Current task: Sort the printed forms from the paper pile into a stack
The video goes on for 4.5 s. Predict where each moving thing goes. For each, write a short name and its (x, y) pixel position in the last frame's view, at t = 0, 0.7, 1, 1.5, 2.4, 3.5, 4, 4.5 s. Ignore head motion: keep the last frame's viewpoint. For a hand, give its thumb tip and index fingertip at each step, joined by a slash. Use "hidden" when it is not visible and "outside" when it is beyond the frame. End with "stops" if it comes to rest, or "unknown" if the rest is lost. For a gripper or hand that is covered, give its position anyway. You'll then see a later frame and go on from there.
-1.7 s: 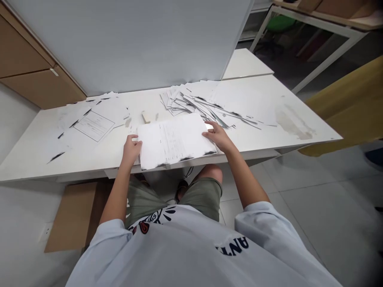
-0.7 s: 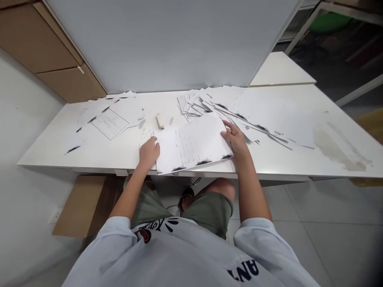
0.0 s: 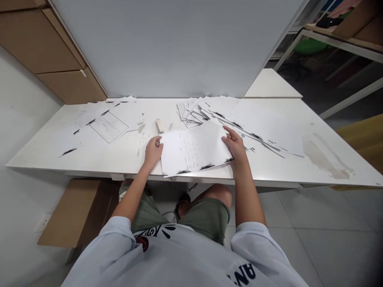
set of forms with black edge smudges: (194, 149) (197, 146) (194, 145) (189, 148) hidden (98, 122) stops
set of forms with black edge smudges: hidden hidden hidden hidden hidden (264, 110) (259, 119) (260, 116)
left hand: (160, 144)/(162, 138) (156, 135)/(165, 126) (156, 135)/(166, 127) (162, 134)/(165, 123) (159, 132)/(157, 121) (153, 127)/(153, 118) (154, 128)/(157, 120) (153, 127)/(156, 121)

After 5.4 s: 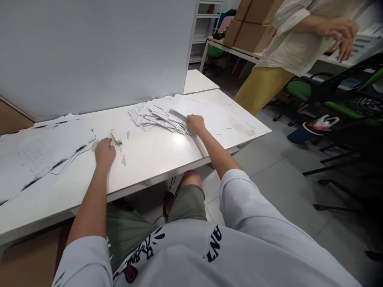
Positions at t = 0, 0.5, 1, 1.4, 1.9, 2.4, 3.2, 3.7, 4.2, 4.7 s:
set of forms with black edge smudges: (193, 111) (191, 111) (186, 115) (137, 143) (136, 151) (140, 152) (146, 156) (147, 157) (151, 153) (151, 151)
left hand: (111, 147)/(113, 139) (111, 147)/(113, 140) (111, 148)/(113, 142) (118, 152)/(121, 146) (120, 156)/(119, 153) (116, 152)/(117, 153) (115, 162)/(114, 164) (118, 162)/(116, 163) (124, 146)/(124, 138) (117, 151)/(122, 139)
right hand: (189, 120)/(188, 121) (187, 120)/(186, 121) (188, 120)/(187, 121) (152, 161)/(153, 159) (150, 170)/(149, 164) (169, 139)/(172, 132) (170, 143)/(168, 141) (170, 142)/(166, 139) stops

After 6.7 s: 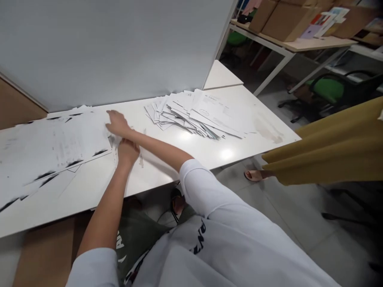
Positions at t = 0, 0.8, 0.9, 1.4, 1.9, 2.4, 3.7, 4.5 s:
set of forms with black edge smudges: (63, 143) (73, 145) stops
bank form with logo and oval stamp: hidden (221, 114) (219, 112) (215, 120) (177, 161) (173, 157) (172, 172) (171, 172)
left hand: (138, 142)/(134, 130) (136, 144)/(135, 129) (136, 144)/(135, 130) (139, 145)/(140, 135) (149, 165)/(151, 158) (143, 163)/(135, 153) (139, 166)/(136, 161) (140, 165)/(139, 162)
right hand: (106, 124)/(107, 114) (203, 110)/(203, 111) (199, 111)/(201, 109) (195, 113)/(191, 110) (162, 194)/(147, 189) (192, 151)/(200, 135) (194, 147)/(190, 144) (185, 145)/(182, 137)

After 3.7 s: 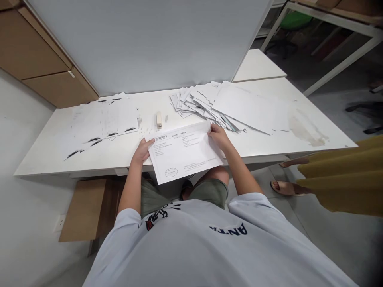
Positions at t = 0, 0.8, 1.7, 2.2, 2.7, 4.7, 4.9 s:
bank form with logo and oval stamp: (184, 151) (183, 151) (181, 142) (184, 140) (187, 140) (99, 122) (111, 129)
left hand: (157, 139)/(156, 137) (158, 139)/(158, 138) (157, 129)/(153, 128) (155, 127)/(152, 124) (157, 129)/(159, 119) unknown
right hand: (209, 134)/(206, 131) (200, 130)/(199, 122) (178, 123)/(175, 123) (180, 123)/(176, 122) (184, 121)/(179, 121) (90, 97)/(84, 97) (98, 112)/(99, 112)

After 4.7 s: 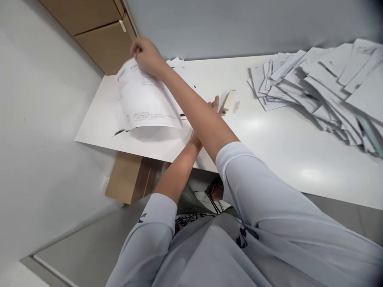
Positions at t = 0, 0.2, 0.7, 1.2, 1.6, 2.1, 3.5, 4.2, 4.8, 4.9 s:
bank form with logo and oval stamp: (147, 96) (156, 105) (149, 113) stops
set of invoice forms with QR code: hidden hidden hidden hidden outside outside (321, 118) (248, 151) (253, 152) (254, 153)
single printed sheet with round stamp: hidden hidden hidden hidden outside outside (354, 120) (278, 162) (280, 160) (295, 171)
right hand: (139, 55)/(132, 55) (144, 79)/(144, 79) (194, 160)/(181, 153) (380, 115)/outside outside (364, 87)/(378, 81) (307, 142)/(299, 145) (227, 167)/(225, 167) (249, 179)/(244, 167) (267, 183)/(260, 171)

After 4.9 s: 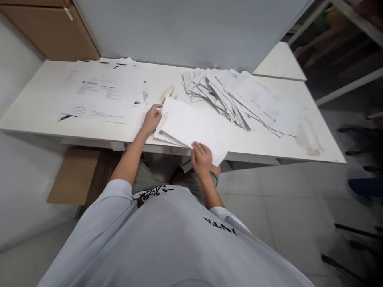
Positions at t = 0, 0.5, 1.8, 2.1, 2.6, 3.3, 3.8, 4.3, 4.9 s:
set of invoice forms with QR code: (186, 132) (186, 128) (193, 126) (192, 122) (185, 108) (186, 106) (184, 110) (180, 111) (186, 120)
single printed sheet with round stamp: (194, 130) (220, 124) (248, 95) (257, 96) stops
left hand: (160, 114)/(162, 108) (161, 115)/(164, 114) (166, 118)/(168, 109) (164, 116)/(168, 109) (159, 112)/(157, 104) (155, 105)/(145, 91) (156, 112)/(154, 103) (151, 107)/(147, 95) (151, 100)/(153, 94)
right hand: (193, 150)/(190, 144) (236, 156)/(234, 148) (242, 112)/(250, 111) (230, 121)/(234, 120) (217, 111)/(219, 111) (226, 112)/(222, 115) (219, 114)/(220, 114) (213, 115)/(213, 109) (213, 124)/(212, 119)

